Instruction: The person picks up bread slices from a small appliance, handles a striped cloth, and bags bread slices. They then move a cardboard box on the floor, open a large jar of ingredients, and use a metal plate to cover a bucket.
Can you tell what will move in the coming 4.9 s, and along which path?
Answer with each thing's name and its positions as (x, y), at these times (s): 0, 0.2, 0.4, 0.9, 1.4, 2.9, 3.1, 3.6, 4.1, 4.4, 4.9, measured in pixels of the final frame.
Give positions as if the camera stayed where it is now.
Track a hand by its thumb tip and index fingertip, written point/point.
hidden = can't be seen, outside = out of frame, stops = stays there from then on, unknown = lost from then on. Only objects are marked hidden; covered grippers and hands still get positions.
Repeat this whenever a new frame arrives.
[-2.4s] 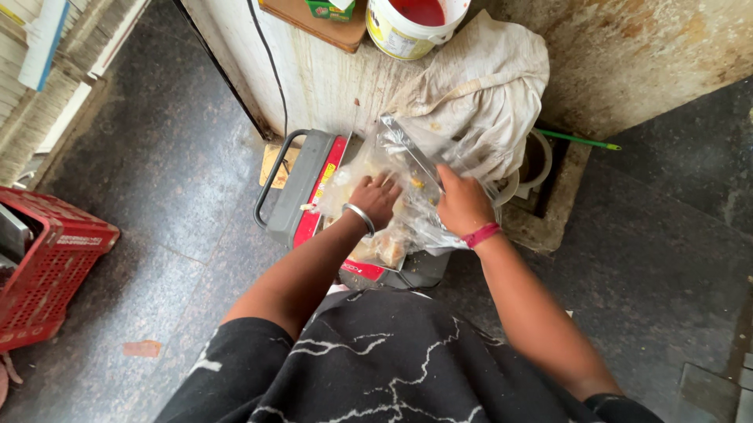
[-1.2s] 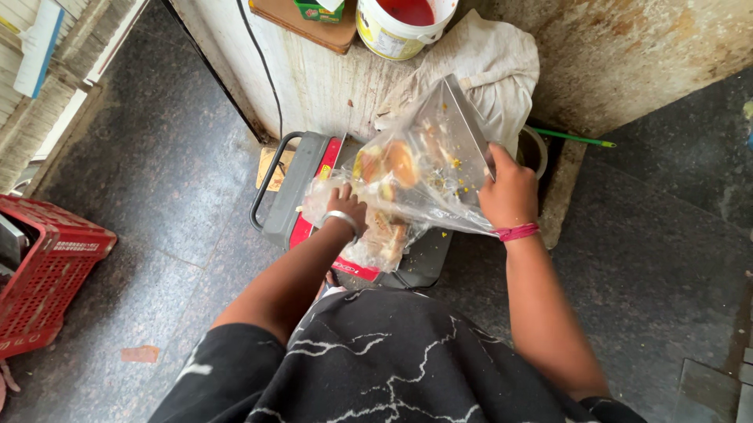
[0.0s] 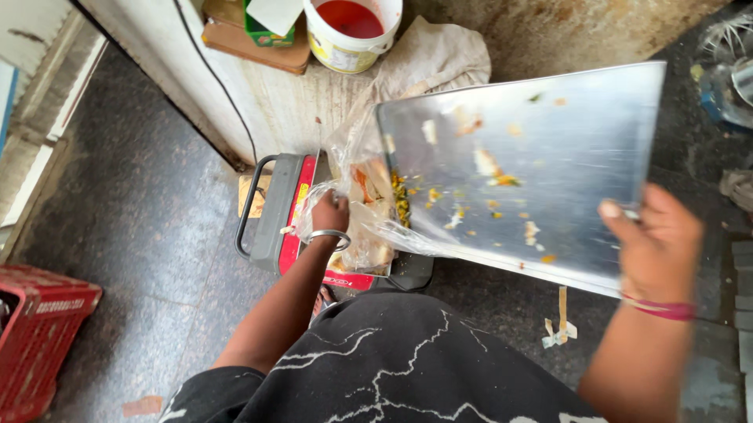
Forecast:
steel tray: (518, 176) (595, 173) (593, 170) (494, 156) (473, 183) (481, 84) stops
clear plastic bag of bread slices: (362, 200) (369, 200) (374, 202) (366, 203) (360, 207) (393, 201) (392, 204) (381, 200) (387, 180) (539, 169) (653, 306)
left hand: (344, 198)/(336, 191) (339, 198)/(334, 193) (340, 202)/(339, 198) (343, 195)/(343, 190) (341, 198)/(339, 188) (363, 213)/(363, 211) (361, 214)/(361, 212) (385, 213)/(384, 206) (319, 241)/(317, 233) (351, 253)/(347, 246) (559, 272)/(552, 263)
right hand: (603, 211)/(612, 185) (669, 239)/(682, 220) (665, 259)/(680, 234) (552, 237)/(555, 240) (544, 239)/(548, 237) (543, 97)/(544, 99) (524, 112)/(528, 107) (422, 252)/(418, 197) (425, 174)/(440, 153) (622, 173)/(648, 164) (699, 330)/(708, 324)

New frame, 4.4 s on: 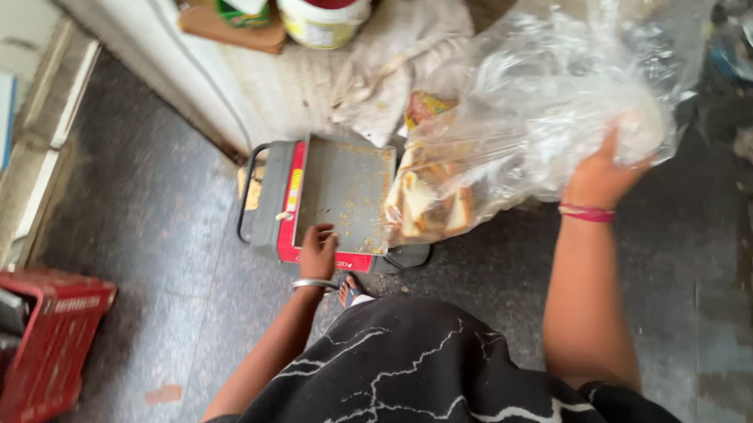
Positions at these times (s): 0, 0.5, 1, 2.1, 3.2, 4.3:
clear plastic bag of bread slices: (518, 135) (648, 271) outside outside outside outside
left hand: (335, 233)/(332, 226) (547, 241)/(540, 233) (686, 277)/(676, 268) outside outside outside
right hand: (601, 132)/(628, 120) (694, 293)/(705, 287) outside outside outside outside

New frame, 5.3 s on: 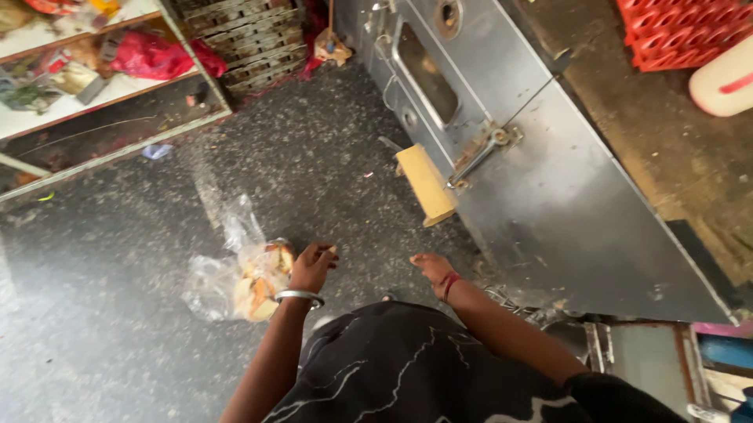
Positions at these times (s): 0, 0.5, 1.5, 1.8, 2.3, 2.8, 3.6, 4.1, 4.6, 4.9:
left hand: (330, 251)/(333, 249) (373, 168)/(374, 170) (376, 98)/(376, 103) (376, 95)/(376, 100) (358, 100)/(360, 104) (376, 92)/(378, 97) (305, 115)/(308, 119) (285, 119)/(286, 121) (269, 177)/(271, 182) (264, 231)/(263, 232)
right hand: (409, 257)/(409, 254) (434, 203)/(436, 207) (422, 106)/(420, 112) (424, 89)/(422, 94) (444, 71)/(440, 73) (457, 58)/(452, 60) (346, 78)/(342, 83) (298, 112)/(294, 118) (274, 142)/(273, 149) (274, 180)/(275, 188)

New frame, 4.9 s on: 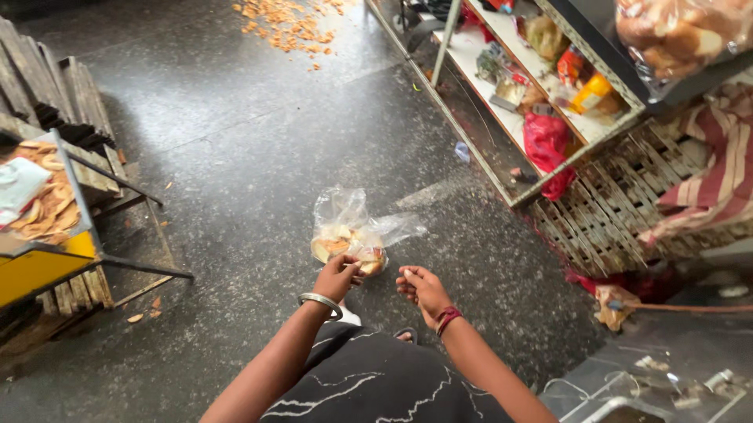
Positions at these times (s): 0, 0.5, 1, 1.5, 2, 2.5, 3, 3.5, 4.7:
left hand: (358, 266)/(359, 265) (280, 240)/(289, 239) (221, 257)/(230, 257) (241, 198)/(249, 199) (277, 156)/(231, 121) (21, 358)/(57, 296) outside outside outside
right hand: (409, 274)/(403, 274) (337, 237)/(332, 238) (275, 228)/(268, 236) (301, 178)/(303, 187) (295, 159)/(291, 162) (115, 251)/(127, 283) outside outside/(3, 412) outside

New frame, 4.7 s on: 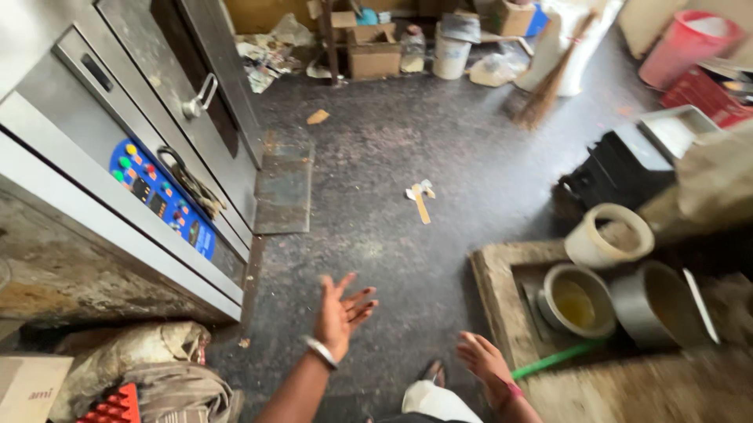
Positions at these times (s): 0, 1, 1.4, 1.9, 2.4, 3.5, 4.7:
left hand: (323, 280)/(352, 275) (422, 92)/(432, 101) (479, 29)/(485, 41) (518, 8)/(521, 16) outside outside outside
right hand: (467, 337)/(458, 336) (482, 127)/(477, 133) (536, 104)/(531, 109) (564, 57)/(559, 65) (558, 22)/(553, 30) outside outside

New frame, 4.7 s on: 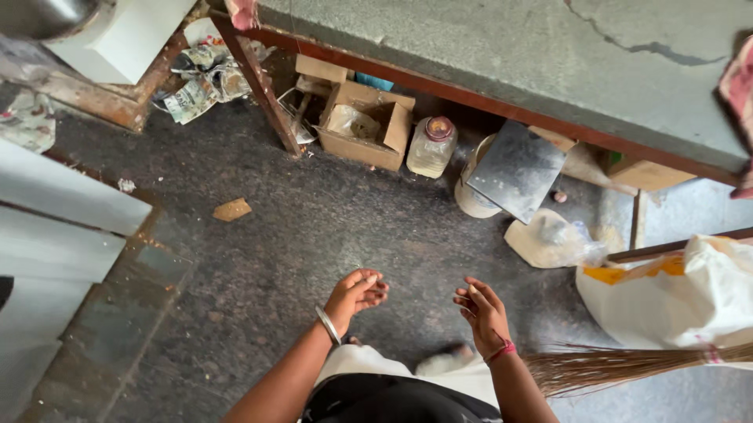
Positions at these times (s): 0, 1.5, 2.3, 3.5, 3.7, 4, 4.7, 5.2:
cardboard box with green-printed tape: (365, 126) (361, 119) (345, 149) stops
left hand: (369, 275)/(377, 276) (365, 136)/(350, 139) (323, 150)/(318, 145) (347, 117)/(342, 120) (337, 112)/(333, 117) (318, 122)/(311, 125) (353, 151)/(331, 131) (351, 149)/(329, 130)
right hand: (470, 288)/(463, 278) (375, 140)/(377, 139) (368, 153)/(371, 137) (349, 159)/(364, 132) (341, 164)/(356, 133) (341, 162)/(346, 143) (385, 132)/(399, 130) (413, 128)/(434, 121)

